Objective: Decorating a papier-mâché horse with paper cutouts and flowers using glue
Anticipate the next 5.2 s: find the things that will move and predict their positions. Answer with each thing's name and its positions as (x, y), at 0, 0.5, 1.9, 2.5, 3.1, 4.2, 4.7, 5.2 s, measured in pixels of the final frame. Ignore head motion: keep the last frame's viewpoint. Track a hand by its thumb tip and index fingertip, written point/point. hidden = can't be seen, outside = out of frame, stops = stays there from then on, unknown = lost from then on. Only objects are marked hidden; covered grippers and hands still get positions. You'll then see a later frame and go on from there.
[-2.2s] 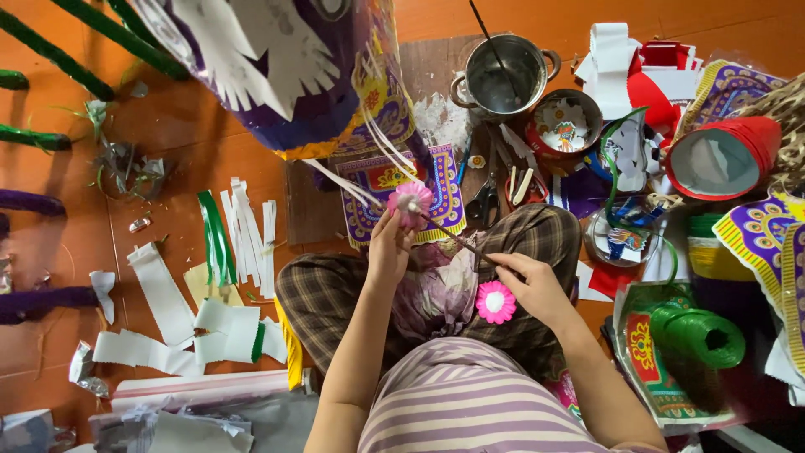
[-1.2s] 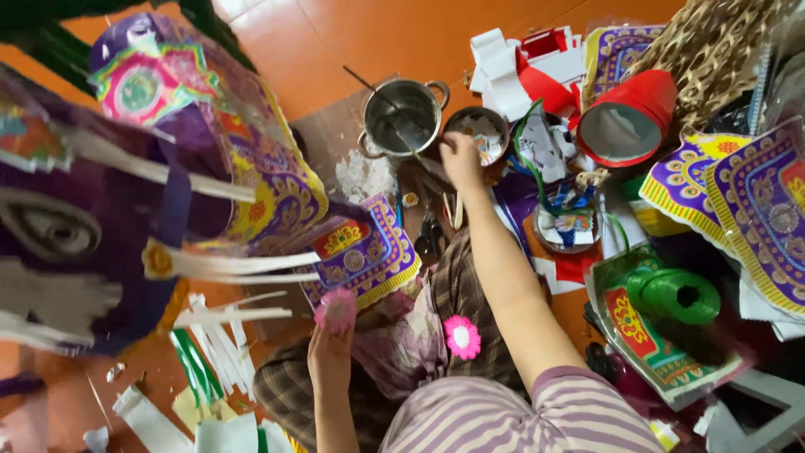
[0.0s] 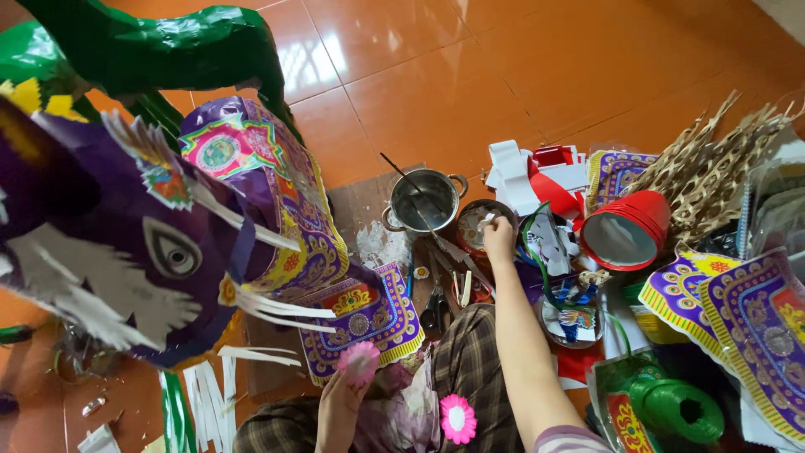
pink paper flower: (358, 362) (396, 392) (474, 432) (474, 444) (414, 406) (404, 385) (393, 397) (394, 385)
small white paper flower: (488, 221) (389, 356) (498, 407) (518, 378) (415, 399) (397, 381) (392, 391) (378, 376)
small white paper flower: (488, 221) (389, 356) (498, 407) stops
left hand: (345, 372)/(357, 364) (387, 406)/(403, 386) outside (478, 441)/(487, 445) (401, 418)/(414, 420) (399, 391)/(403, 397) (407, 407)/(402, 398) (400, 397)/(396, 389)
right hand: (490, 225)/(490, 224) (401, 354)/(390, 357) (508, 414)/(509, 418) (536, 384)/(520, 380) (424, 411)/(421, 396) (391, 403)/(399, 367) (396, 400)/(400, 386) (389, 401)/(392, 389)

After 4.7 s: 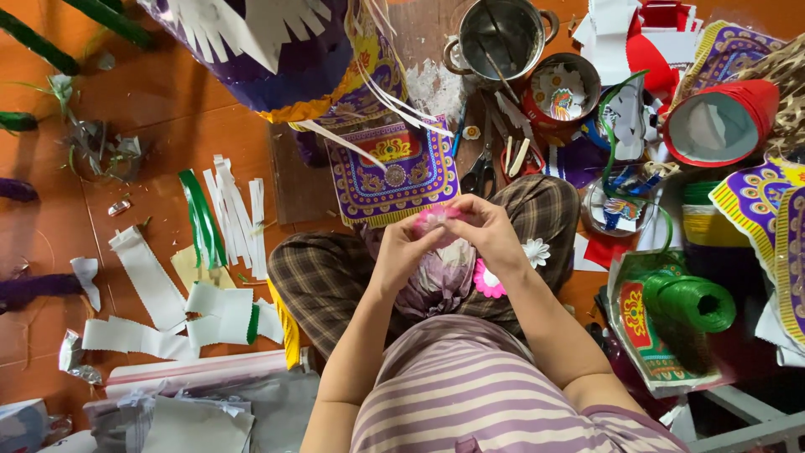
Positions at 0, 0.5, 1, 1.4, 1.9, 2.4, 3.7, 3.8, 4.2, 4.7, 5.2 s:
pink paper flower: (436, 223) (435, 216) (403, 198) (390, 189) (372, 180) (371, 188) (436, 252) (433, 257) (308, 166) outside outside
thin glue applicator stick: (499, 76) (499, 76) (499, 76) (502, 67) (469, 197) (464, 210) (497, 112) (497, 112) hidden hidden hidden
small white paper flower: (436, 218) (418, 206) (403, 197) (390, 189) (372, 180) (372, 188) (435, 249) (433, 256) (303, 167) outside outside
left hand: (451, 233)/(447, 225) (439, 228)/(435, 220) (390, 203)/(384, 185) (376, 202)/(380, 196) (360, 190)/(358, 179) (354, 200)/(358, 186) (413, 222)/(434, 208) (414, 221)/(434, 208) (204, 203)/(216, 154) outside outside
right hand: (438, 227)/(445, 215) (429, 228)/(434, 217) (434, 150)/(430, 138) (513, 93)/(509, 67) (498, 201)/(482, 190) (480, 221)/(469, 209) (449, 237)/(410, 262) (439, 252)/(417, 272) (314, 146)/(338, 134) outside unknown

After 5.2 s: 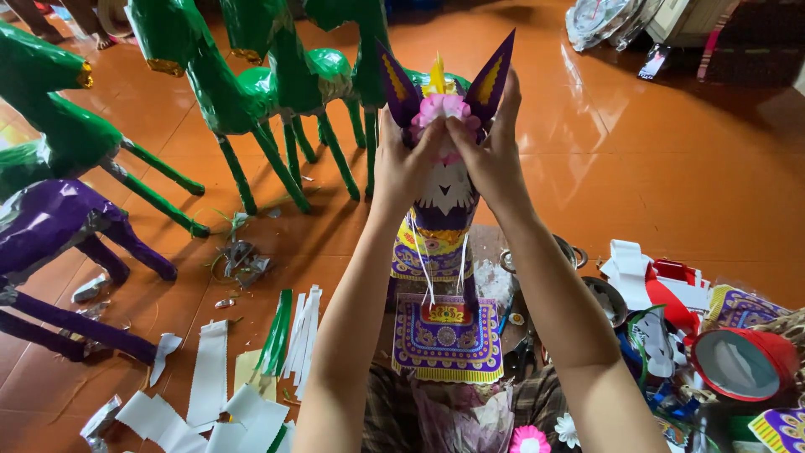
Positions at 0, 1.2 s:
left hand: (439, 126)/(417, 103) (413, 187)/(414, 150)
right hand: (450, 123)/(506, 68) (487, 173)/(477, 148)

